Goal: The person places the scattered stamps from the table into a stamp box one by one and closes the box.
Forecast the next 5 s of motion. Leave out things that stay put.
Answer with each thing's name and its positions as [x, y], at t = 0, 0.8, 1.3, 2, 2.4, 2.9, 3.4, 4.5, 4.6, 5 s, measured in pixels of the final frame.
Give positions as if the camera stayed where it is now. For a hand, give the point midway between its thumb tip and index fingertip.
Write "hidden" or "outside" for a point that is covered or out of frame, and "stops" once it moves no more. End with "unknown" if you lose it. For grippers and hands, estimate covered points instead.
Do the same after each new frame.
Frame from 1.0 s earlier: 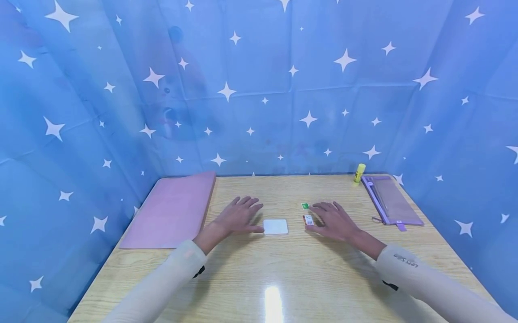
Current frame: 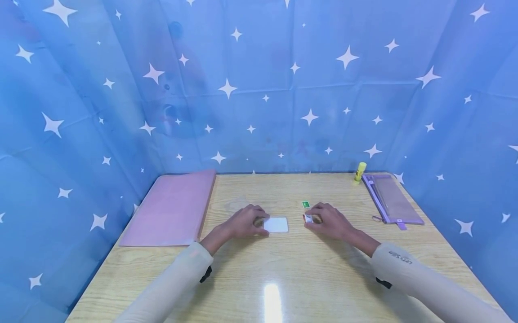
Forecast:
white and red stamp: [308, 218] [307, 219] [306, 219] [306, 219] [306, 220] [304, 219] [302, 218] [280, 220] [278, 221] [274, 223]
right hand: [312, 220] [312, 220] [311, 222] [310, 221] [310, 221] [310, 219] [310, 218] [287, 218] [285, 219] [282, 221]

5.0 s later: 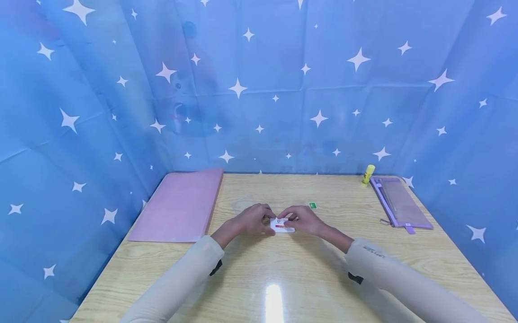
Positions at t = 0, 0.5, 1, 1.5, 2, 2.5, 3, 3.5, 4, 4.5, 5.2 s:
right hand: [289, 222] [286, 223] [284, 224] [285, 224] [285, 224] [286, 222] [293, 216] [309, 208] [319, 203] stops

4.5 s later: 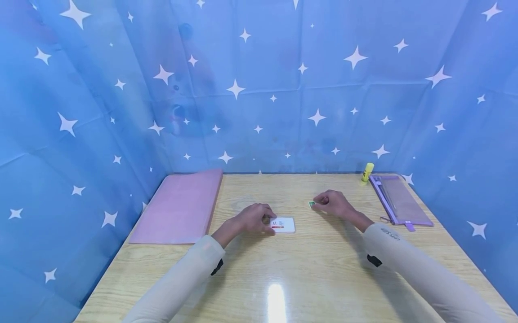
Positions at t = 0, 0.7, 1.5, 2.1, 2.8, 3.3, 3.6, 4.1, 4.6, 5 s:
green stamp: [312, 204] [313, 204] [311, 207] [310, 209] [302, 214] [296, 216] [292, 218] [289, 222] stops
right hand: [320, 204] [319, 206] [316, 209] [315, 209] [310, 212] [303, 213] [299, 216] [297, 220] stops

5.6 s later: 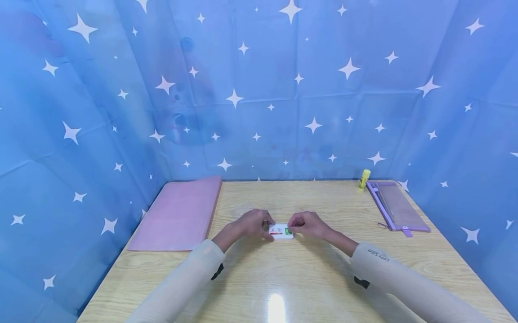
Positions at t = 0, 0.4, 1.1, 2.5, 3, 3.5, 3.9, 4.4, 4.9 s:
clear plastic box lid: hidden hidden hidden [246, 211] [250, 213] [249, 216] [249, 219] [256, 215] [272, 216]
left hand: [281, 233] [281, 233] [280, 232] [247, 215] [249, 218] [249, 220] [250, 221] [256, 217] [271, 217]
right hand: [296, 230] [296, 229] [295, 224] [275, 212] [271, 213] [262, 216] [261, 220] [269, 215] [285, 216]

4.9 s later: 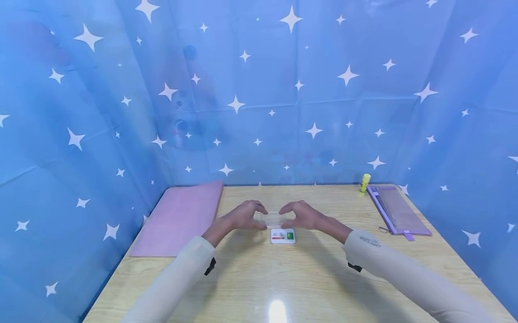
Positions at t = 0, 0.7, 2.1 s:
clear plastic box lid: [274, 220] [280, 228] [283, 236]
left hand: [273, 221] [280, 229] [283, 238]
right hand: [287, 220] [295, 228] [296, 239]

